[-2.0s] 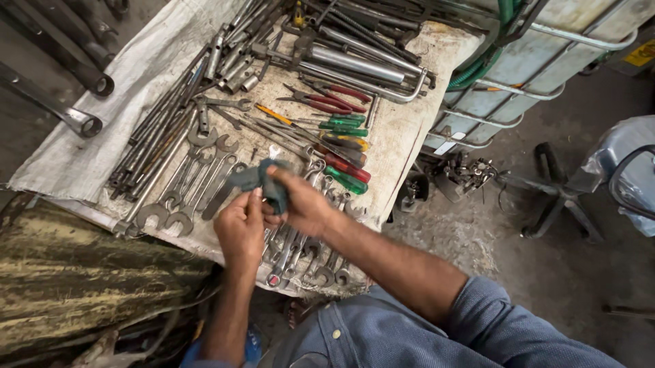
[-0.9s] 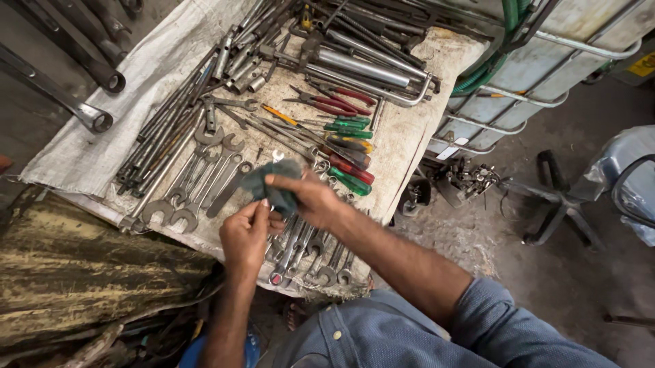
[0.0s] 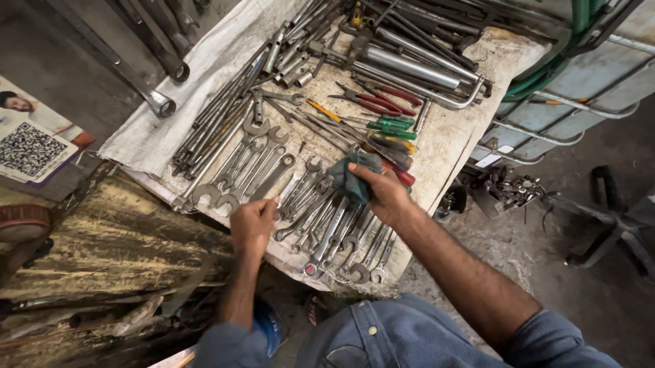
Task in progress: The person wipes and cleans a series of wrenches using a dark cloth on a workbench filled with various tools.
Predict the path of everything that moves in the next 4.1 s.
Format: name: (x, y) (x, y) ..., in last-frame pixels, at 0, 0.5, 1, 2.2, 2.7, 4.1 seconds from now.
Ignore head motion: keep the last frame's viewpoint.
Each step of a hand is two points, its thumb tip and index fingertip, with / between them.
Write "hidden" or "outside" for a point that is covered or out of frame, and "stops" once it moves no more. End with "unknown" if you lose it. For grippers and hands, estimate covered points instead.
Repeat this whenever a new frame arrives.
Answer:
dark cloth: (353, 176) (346, 185) (335, 186) (317, 164) (324, 154) (306, 176)
flat dark single-ring wrench: (270, 179) (270, 179) (266, 166) (322, 178) (330, 173) (303, 177)
left hand: (276, 201)/(275, 205) (264, 201)/(253, 186) (262, 201)/(250, 195) (318, 190)/(316, 185) (320, 198)/(316, 193) (285, 169)/(289, 176)
right hand: (354, 166)/(351, 161) (343, 178)/(340, 171) (334, 178)/(328, 172) (308, 164)/(310, 136) (320, 148)/(334, 137) (309, 186)/(300, 169)

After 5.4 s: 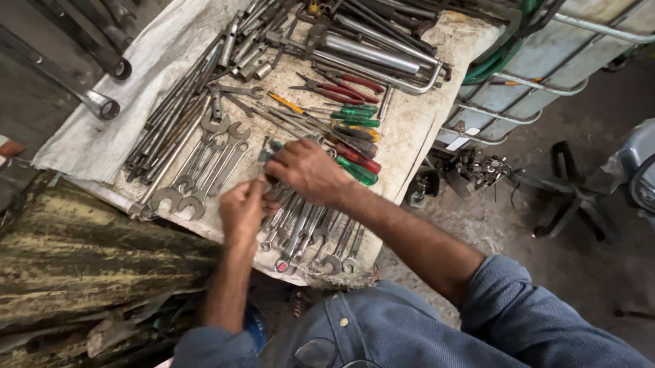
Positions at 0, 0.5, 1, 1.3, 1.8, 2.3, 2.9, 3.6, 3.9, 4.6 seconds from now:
dark cloth: (272, 155) (321, 150) (311, 163) (307, 165) (296, 167) (259, 179) (263, 164) (279, 165) (291, 153) (292, 146)
flat dark single-ring wrench: (267, 179) (239, 175) (257, 171) stops
silver ring wrench: (227, 170) (227, 170) (227, 170) (227, 170) (227, 170) (232, 161) (271, 146) (284, 160) (290, 164) (295, 160)
left hand: (263, 182)/(272, 188) (217, 191)/(230, 196) (220, 193)/(213, 200) (223, 196)/(206, 191) (213, 213)/(203, 191) (220, 191)/(201, 189) (258, 179)/(253, 181) (281, 195)/(274, 200) (285, 196)/(278, 201) (285, 188)/(279, 189)
right hand: (280, 171)/(270, 164) (320, 155)/(316, 140) (310, 166)/(305, 152) (308, 171)/(301, 154) (295, 176)/(291, 154) (249, 155)/(253, 158) (257, 157)/(251, 154) (271, 161)/(270, 155) (279, 145)/(284, 135) (284, 135)/(297, 124)

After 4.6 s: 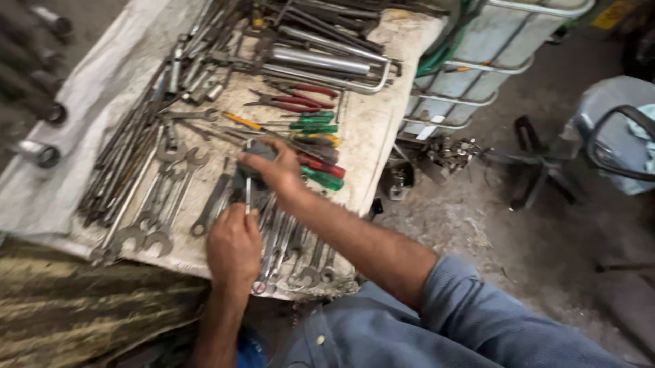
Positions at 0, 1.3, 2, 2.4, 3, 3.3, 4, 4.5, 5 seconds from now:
dark cloth: (254, 166) (265, 189) (254, 173) (222, 158) (249, 155) (288, 150) (305, 169) (226, 187) (226, 194)
silver ring wrench: (248, 184) (247, 197) (255, 161) (251, 166) (245, 174) (229, 187) (202, 200) stops
left hand: (251, 210)/(245, 212) (238, 201)/(240, 202) (232, 195)/(246, 199) (220, 192)/(234, 198) (243, 204)/(253, 206) (215, 215)/(226, 216) (190, 226)/(183, 218) (179, 238)/(158, 238) (183, 239)/(154, 240)
right hand: (243, 156)/(257, 143) (273, 209)/(253, 194) (242, 178)/(240, 159) (234, 178)/(226, 174) (244, 159)/(244, 145) (281, 141)/(279, 136) (295, 161)/(295, 150) (227, 174)/(221, 171) (232, 172)/(224, 183)

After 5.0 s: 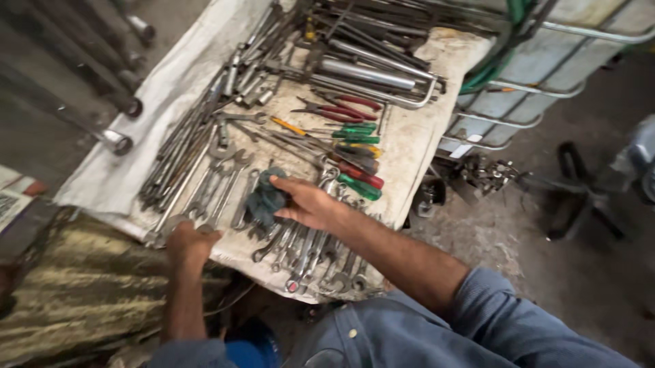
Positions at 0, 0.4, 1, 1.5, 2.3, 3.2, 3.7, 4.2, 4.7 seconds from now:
dark cloth: (266, 197) (252, 203) (259, 188) (266, 174) (276, 177) (328, 118) (335, 122) (317, 121) (275, 157)
large double open-end wrench: (224, 196) (223, 200) (266, 169) (269, 148) (292, 174) (307, 177) (323, 179) (310, 161) (287, 136)
left hand: (220, 235)/(195, 232) (221, 235)/(208, 240) (243, 210)/(230, 214) (255, 192)/(269, 207) (271, 207)/(278, 227) (282, 220)/(287, 242) (290, 222)/(294, 234) (274, 215)/(288, 230) (275, 201)/(291, 216)
right hand: (274, 177)/(265, 186) (255, 180)/(248, 187) (261, 183)/(257, 179) (277, 173)/(277, 153) (274, 167)/(276, 166) (334, 110)/(322, 114) (328, 90)/(322, 113) (335, 93)/(310, 109) (286, 139)/(278, 140)

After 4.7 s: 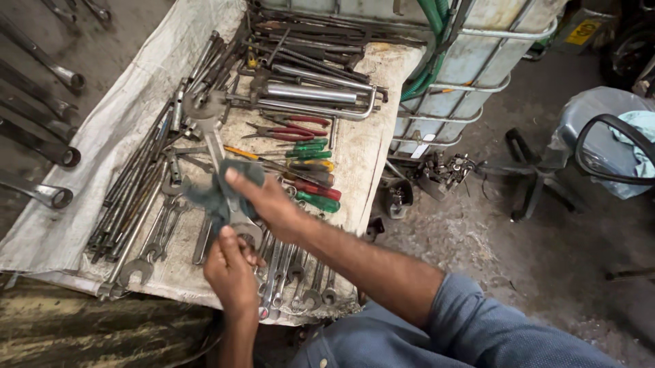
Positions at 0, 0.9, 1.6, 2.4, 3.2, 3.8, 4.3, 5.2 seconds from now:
dark cloth: (225, 189) (285, 207) (259, 148) (273, 151) (271, 178) (245, 182) (262, 204) (271, 203)
large double open-end wrench: (224, 169) (262, 229) (251, 197) (249, 206) (249, 195) (259, 199) (222, 207) (197, 229)
left hand: (231, 232)/(251, 245) (239, 243)/(238, 248) (234, 233)/(241, 247) (234, 236)/(245, 250) (239, 227)/(256, 244) (199, 198)/(205, 190) (166, 201)/(173, 202) (182, 279)/(198, 281)
right hand: (232, 170)/(228, 171) (285, 226)/(271, 214) (263, 129)/(266, 113) (282, 118)/(283, 123) (270, 168)/(272, 164) (239, 190)/(240, 172) (264, 216)/(260, 200) (266, 196)/(267, 192)

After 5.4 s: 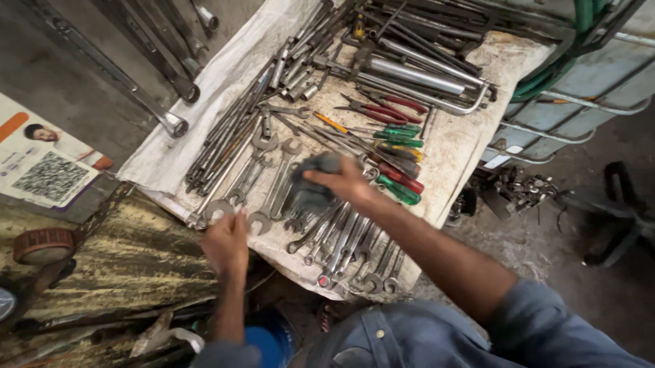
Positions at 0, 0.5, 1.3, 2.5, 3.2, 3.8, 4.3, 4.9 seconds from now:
dark cloth: (314, 182) (295, 192) (298, 174) (315, 153) (350, 140) (317, 168) (326, 186) (318, 191)
medium double open-end wrench: (249, 179) (251, 171) (301, 189) (329, 177) (326, 171) (307, 172) (315, 176) (306, 186)
left hand: (241, 215)/(239, 222) (248, 195)/(235, 187) (294, 194)/(293, 195) (325, 199)/(324, 197) (322, 195)/(320, 193) (292, 168)/(285, 171) (313, 179)/(301, 200) (293, 177)/(295, 211)
right hand: (308, 176)/(310, 167) (290, 185)/(298, 171) (289, 180)/(289, 173) (341, 143)/(326, 141) (367, 129)/(349, 141) (314, 180)/(308, 159) (321, 209)/(312, 182) (317, 212)/(308, 192)

